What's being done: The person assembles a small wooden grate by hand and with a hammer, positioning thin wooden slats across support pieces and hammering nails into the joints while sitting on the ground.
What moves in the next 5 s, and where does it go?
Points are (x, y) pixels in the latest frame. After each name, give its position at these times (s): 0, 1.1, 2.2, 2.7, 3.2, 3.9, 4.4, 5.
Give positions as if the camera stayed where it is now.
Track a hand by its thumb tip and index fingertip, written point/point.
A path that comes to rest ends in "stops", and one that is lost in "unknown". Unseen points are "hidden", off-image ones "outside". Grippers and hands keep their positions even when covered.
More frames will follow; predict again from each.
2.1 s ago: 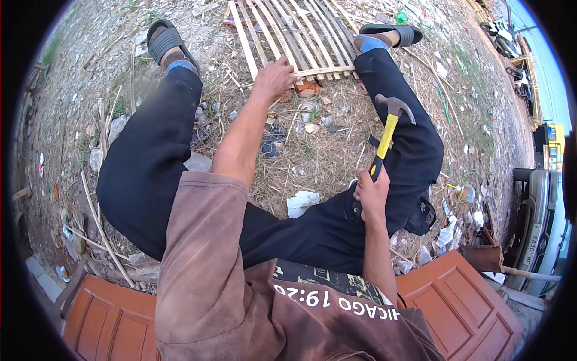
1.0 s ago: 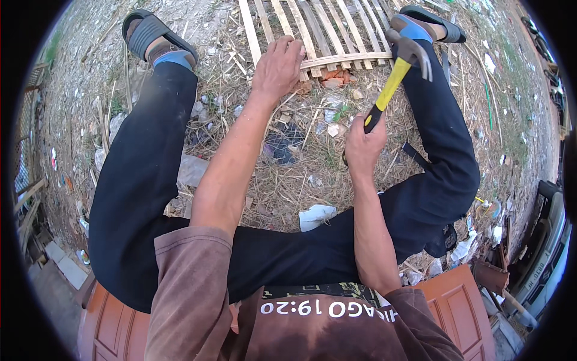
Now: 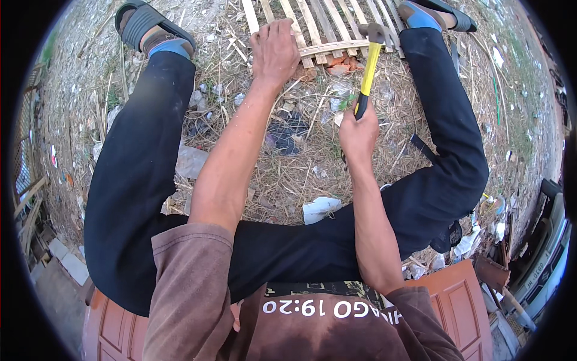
claw hammer with yellow and black handle: (369, 74) (368, 77) (448, 79) (387, 70) (384, 56) (364, 74) (425, 98) (412, 111)
wooden slat grate: (320, 20) (329, 25) (327, 21) (323, 13) (324, 19) (324, 19) outside outside
left hand: (292, 29)/(291, 18) (295, 28)/(293, 17) (296, 30)/(295, 19) (297, 31)/(295, 20) (283, 29)/(284, 15) (280, 25)/(262, 15) (272, 32)/(248, 30) (290, 27)/(271, 27)
right hand: (352, 105)/(356, 104) (359, 100)/(360, 97) (395, 87)/(393, 84) (381, 102)/(378, 100) (383, 93)/(382, 86) (375, 106)/(374, 100) (401, 137)/(401, 134) (390, 148)/(391, 143)

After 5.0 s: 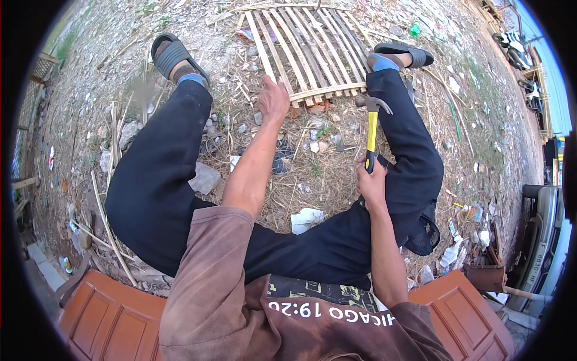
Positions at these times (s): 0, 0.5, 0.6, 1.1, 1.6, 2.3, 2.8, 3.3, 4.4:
claw hammer with yellow and black handle: (371, 135) (376, 97) (345, 109) (362, 95) (359, 90) (362, 116) (347, 137) (342, 107) (363, 92)
wooden slat grate: (307, 50) (311, 53) (311, 53) (308, 61) (307, 68) (308, 58) (312, 53) (316, 58) (308, 71)
left hand: (281, 81)/(267, 80) (275, 84)/(266, 82) (276, 84)/(267, 83) (271, 84)/(264, 84) (269, 86)/(264, 84) (271, 82)/(263, 82) stops
right hand: (358, 167)/(359, 163) (355, 120)/(357, 116) (349, 127)/(350, 122) (358, 122)/(358, 120) (357, 120)/(357, 114) (353, 150)/(354, 145) (342, 168)/(341, 162) (340, 137)/(340, 130) (352, 125)/(352, 121)

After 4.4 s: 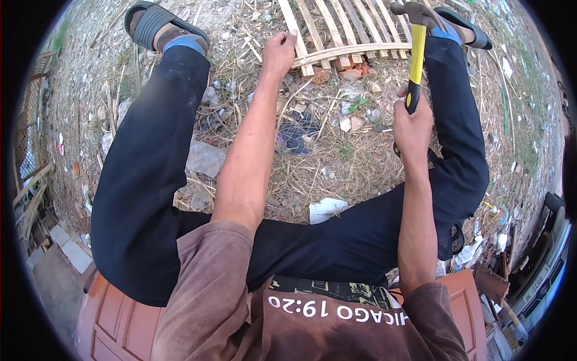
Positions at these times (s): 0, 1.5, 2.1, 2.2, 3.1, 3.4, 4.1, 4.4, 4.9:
claw hammer with yellow and black handle: (417, 61) (348, 61) (376, 92) (372, 93) (382, 123) (364, 90) (378, 102) stops
black smartphone: hidden hidden hidden hidden (435, 220) (435, 220) (428, 203) (425, 203) (424, 200)
wooden slat grate: (343, 23) (352, 22) (349, 20) (348, 21) outside stops
left hand: (295, 32)/(294, 43) (286, 61)/(287, 55) (295, 71)/(291, 60) (293, 69)/(291, 58) (255, 50)/(252, 50) (257, 48)/(252, 44) (244, 51)/(241, 49) (238, 54)/(235, 49) (232, 56)/(231, 51)
right hand: (397, 103)/(398, 97) (349, 113)/(350, 99) (364, 134)/(365, 129) (361, 134)/(362, 128) (353, 192)/(356, 174) (344, 128)/(359, 112) (414, 217)/(441, 204) (409, 216)/(437, 210) (407, 216)/(436, 212)

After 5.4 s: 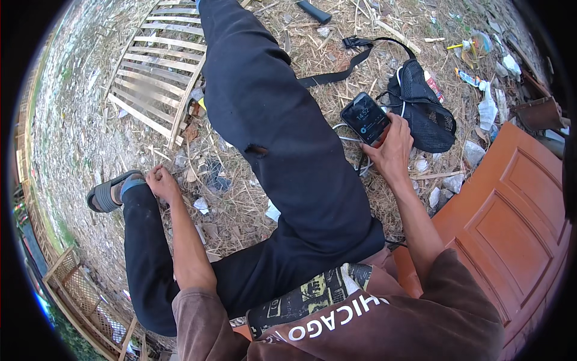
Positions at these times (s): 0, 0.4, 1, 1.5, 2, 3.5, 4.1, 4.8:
claw hammer with yellow and black handle: (202, 104) (202, 104) (202, 104) (231, 111) (235, 102) (237, 92) (218, 97) (222, 83)
wooden slat grate: (159, 69) (159, 69) (159, 69) (161, 65) (161, 58) (152, 79) stops
left hand: (162, 169)/(160, 166) (158, 167)/(155, 166) (115, 140)/(110, 135) (197, 118)/(185, 105) (189, 121)/(174, 104) (60, 149)/(57, 143) (187, 286)/(180, 284) (192, 292)/(191, 296)
right hand: (368, 145)/(390, 114) (366, 143)/(389, 112) (289, 71)/(290, 52) (254, 147)/(258, 126) (253, 136)/(263, 125) (260, 130)/(263, 122) (248, 128)/(246, 124) (248, 112)/(250, 110)

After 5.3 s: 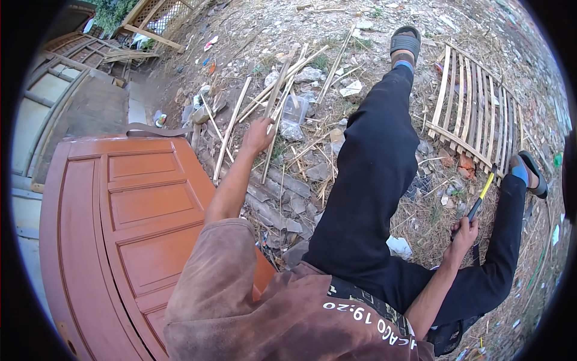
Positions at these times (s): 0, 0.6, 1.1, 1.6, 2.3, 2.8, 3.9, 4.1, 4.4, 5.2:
claw hammer with yellow and black handle: (482, 194) (475, 192) (473, 193) (469, 189) (467, 195) (468, 195) (526, 232) (531, 232) (514, 224) (490, 207)
small metal nail: hidden hidden hidden hidden hidden hidden (462, 33) (493, 69) (496, 141) (483, 159)
left hand: (272, 128)/(270, 121) (286, 131)/(289, 124) (287, 132)/(289, 124) (282, 132)/(285, 123) (280, 125)/(282, 125) (286, 124)/(292, 118) (452, 32)/(456, 24) (488, 69)/(490, 65) (495, 141)/(493, 135) (482, 160)/(484, 157)
right hand: (463, 216)/(464, 218) (459, 219)/(462, 218) (458, 221)/(461, 218) (452, 218)/(456, 214) (450, 222)/(454, 219) (453, 224)/(456, 221) (495, 260)/(500, 256) (502, 256)/(506, 253) (489, 242)/(493, 243) (469, 230)/(474, 228)

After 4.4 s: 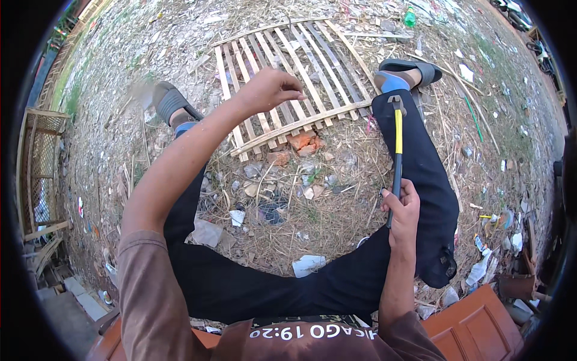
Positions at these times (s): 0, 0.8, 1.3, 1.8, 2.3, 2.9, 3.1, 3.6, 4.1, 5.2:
claw hammer with yellow and black handle: (398, 144) (361, 150) (352, 149) (354, 152) (353, 136) (340, 136) (344, 129) (342, 123) (356, 115) (339, 131)
small metal nail: (305, 96) (320, 112) (320, 114) (321, 117) (320, 114) (322, 113) (321, 114) (320, 114) (330, 114) hidden
left hand: (301, 98)/(297, 93) (319, 114)/(319, 109) (319, 116)/(317, 109) (319, 118)/(317, 113) (319, 114)/(316, 112) (319, 116)/(316, 112) (319, 116)/(317, 112) (318, 116)/(315, 112) (328, 115)/(325, 111) (296, 108)/(306, 101)
right hand: (383, 190)/(390, 184) (355, 194)/(360, 185) (343, 188)/(345, 181) (346, 185)/(348, 187) (350, 173)/(353, 178) (342, 170)/(348, 175) (342, 166)/(349, 172) (342, 161)/(350, 167) (352, 158)/(360, 165) (342, 166)/(350, 171)

